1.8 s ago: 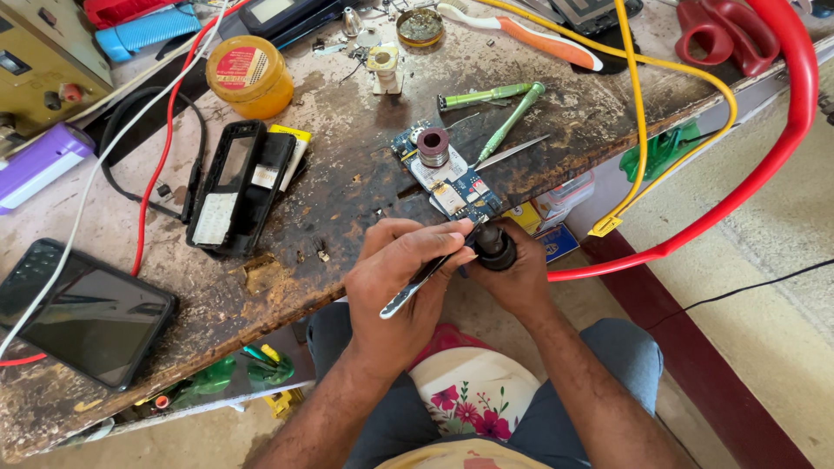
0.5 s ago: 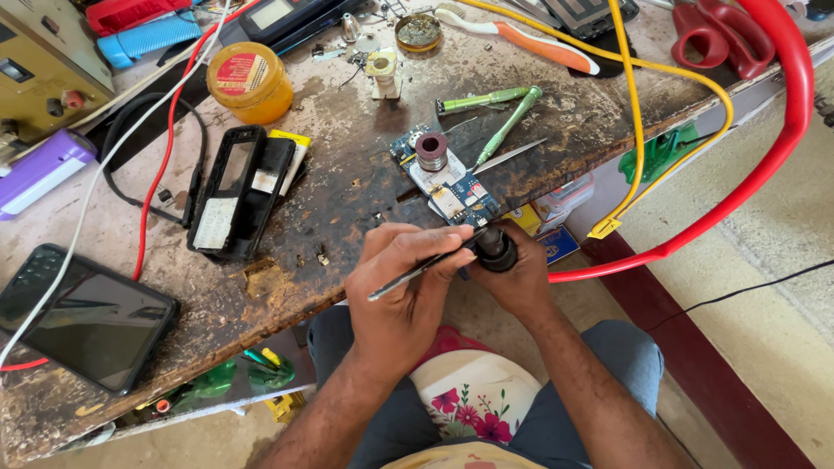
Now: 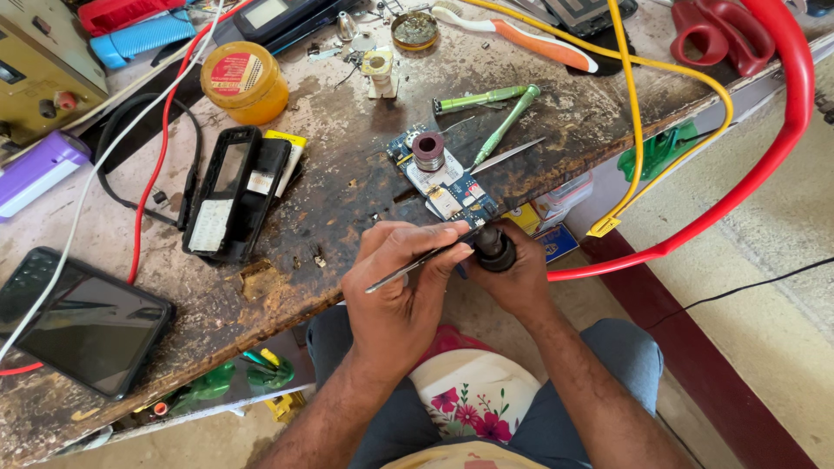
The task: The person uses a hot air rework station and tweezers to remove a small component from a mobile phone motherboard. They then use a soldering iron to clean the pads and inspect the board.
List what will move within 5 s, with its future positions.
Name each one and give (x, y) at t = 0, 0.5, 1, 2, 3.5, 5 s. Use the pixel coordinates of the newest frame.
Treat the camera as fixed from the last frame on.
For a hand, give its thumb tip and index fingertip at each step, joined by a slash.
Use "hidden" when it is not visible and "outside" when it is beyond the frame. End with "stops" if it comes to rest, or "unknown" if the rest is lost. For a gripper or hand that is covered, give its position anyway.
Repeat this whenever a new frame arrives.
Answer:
metal tweezers with dark handle: (417, 263) (414, 262) (413, 235) stops
left hand: (463, 249)/(452, 232) (464, 248)/(450, 233) (457, 227)/(452, 211) (463, 230)/(457, 214) (458, 228)/(452, 212) (458, 230)/(449, 214)

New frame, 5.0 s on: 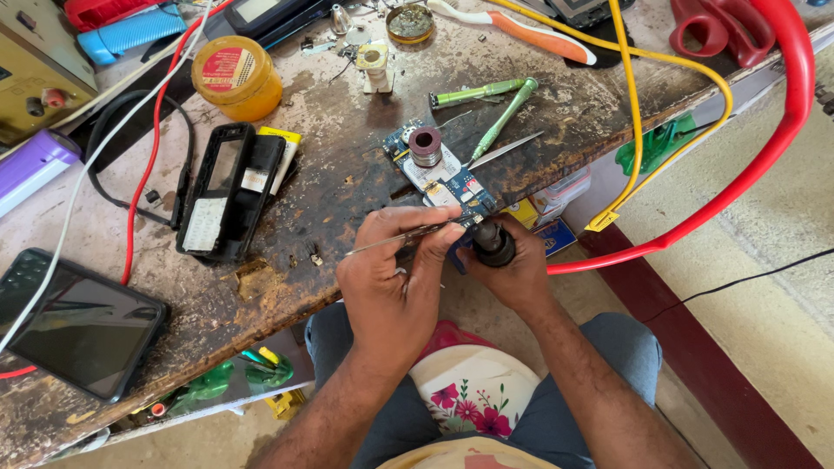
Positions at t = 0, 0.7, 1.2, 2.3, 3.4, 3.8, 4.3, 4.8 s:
metal tweezers with dark handle: (407, 236) (409, 236) (412, 235) (409, 236) (406, 184) (413, 166) stops
left hand: (454, 229)/(445, 212) (454, 231)/(447, 213) (458, 231)/(448, 211) (455, 230)/(449, 212) (452, 200)/(445, 192) (455, 190)/(450, 177) stops

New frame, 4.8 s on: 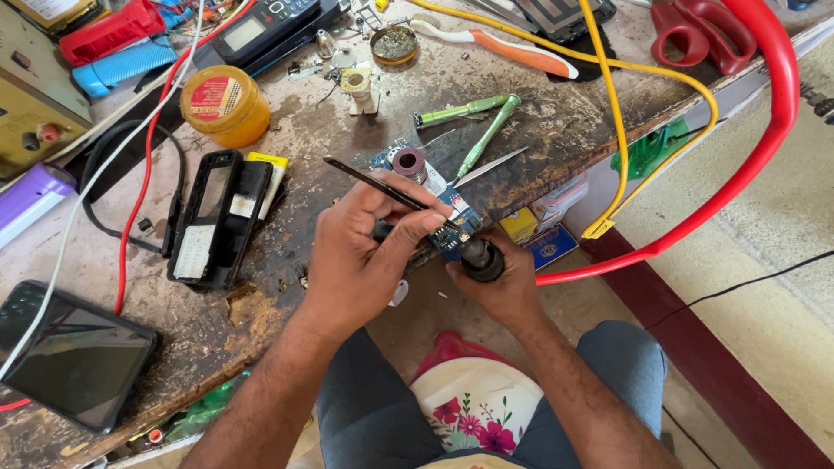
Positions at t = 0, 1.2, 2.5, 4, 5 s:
metal tweezers with dark handle: (394, 194) (394, 193) (382, 222) (474, 339) (477, 337)
left hand: (434, 216)/(430, 204) (432, 214)/(428, 204) (415, 228)/(401, 209) (476, 313)/(472, 299) (473, 303)/(476, 300)

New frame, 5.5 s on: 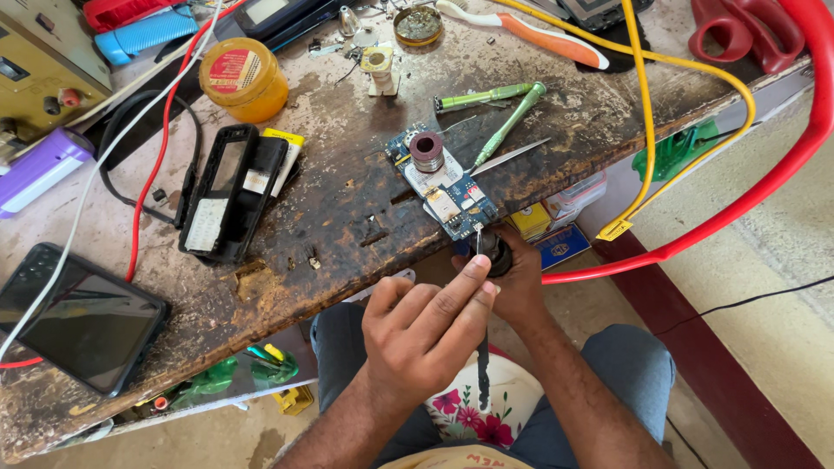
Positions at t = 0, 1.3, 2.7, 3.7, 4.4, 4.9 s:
left hand: (479, 290)/(483, 287) (478, 291)/(481, 284) (480, 288)/(478, 290) (474, 288)/(472, 286) (474, 284)/(467, 286) (474, 284)/(465, 289)
right hand: (458, 263)/(472, 237) (458, 259)/(472, 233) (459, 259)/(472, 239) (459, 261)/(476, 236) (466, 264)/(479, 242) (464, 264)/(483, 250)

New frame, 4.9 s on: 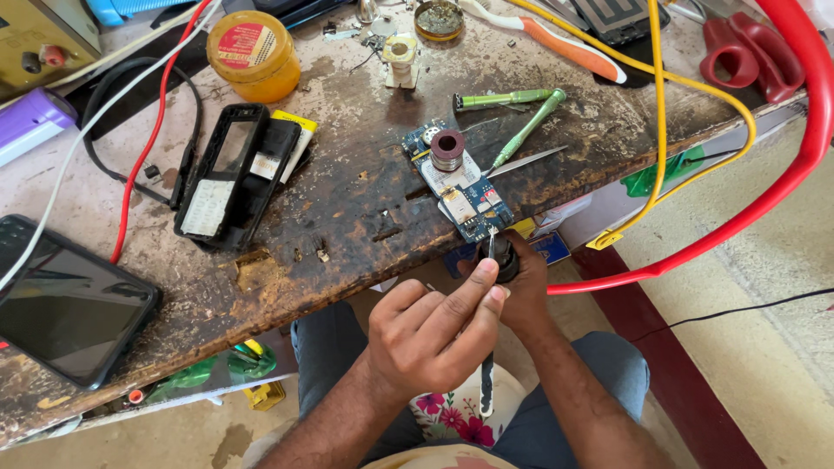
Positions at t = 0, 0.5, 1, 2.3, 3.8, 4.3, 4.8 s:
metal tweezers with dark handle: (489, 332) (491, 333) (482, 334) (481, 333) (479, 337) (475, 340) (469, 342)
hot air gun with red hose: (502, 261) (502, 262) (505, 267) (501, 263) (555, 281) (811, 28) outside
right hand: (464, 268)/(483, 255) (470, 270)/(482, 252) (472, 280)/(487, 259) (470, 269)/(481, 258) (505, 289)/(532, 263) outside outside

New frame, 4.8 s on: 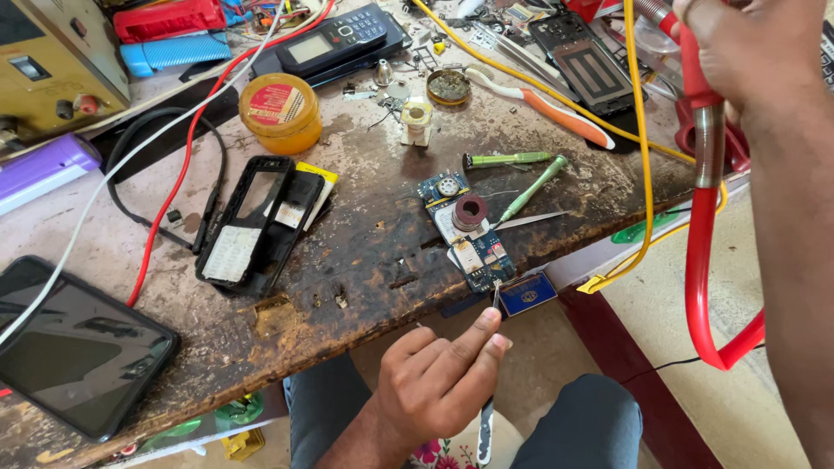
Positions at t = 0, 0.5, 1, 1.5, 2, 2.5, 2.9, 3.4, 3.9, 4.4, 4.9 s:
metal tweezers with dark handle: (490, 383) (490, 371) (491, 354) (489, 351) (490, 359) (489, 360) (485, 362) (478, 362) (474, 365) (474, 366) (474, 359)
hot air gun with red hose: (700, 59) outside outside outside outside stops
left hand: (499, 341)/(489, 342) (497, 342)/(485, 342) (499, 345)/(485, 344) (494, 341)/(480, 342) (491, 357)/(487, 344) (492, 344)/(481, 343) (488, 343)/(481, 342) (490, 339)/(476, 335) stops
right hand: (693, 14)/(697, 2) outside outside outside (715, 128)/(733, 109) (528, 275)/(556, 243) (512, 278)/(553, 243) (523, 275)/(555, 246) (522, 274)/(553, 245) (547, 248)/(552, 250) (550, 252)/(554, 249)

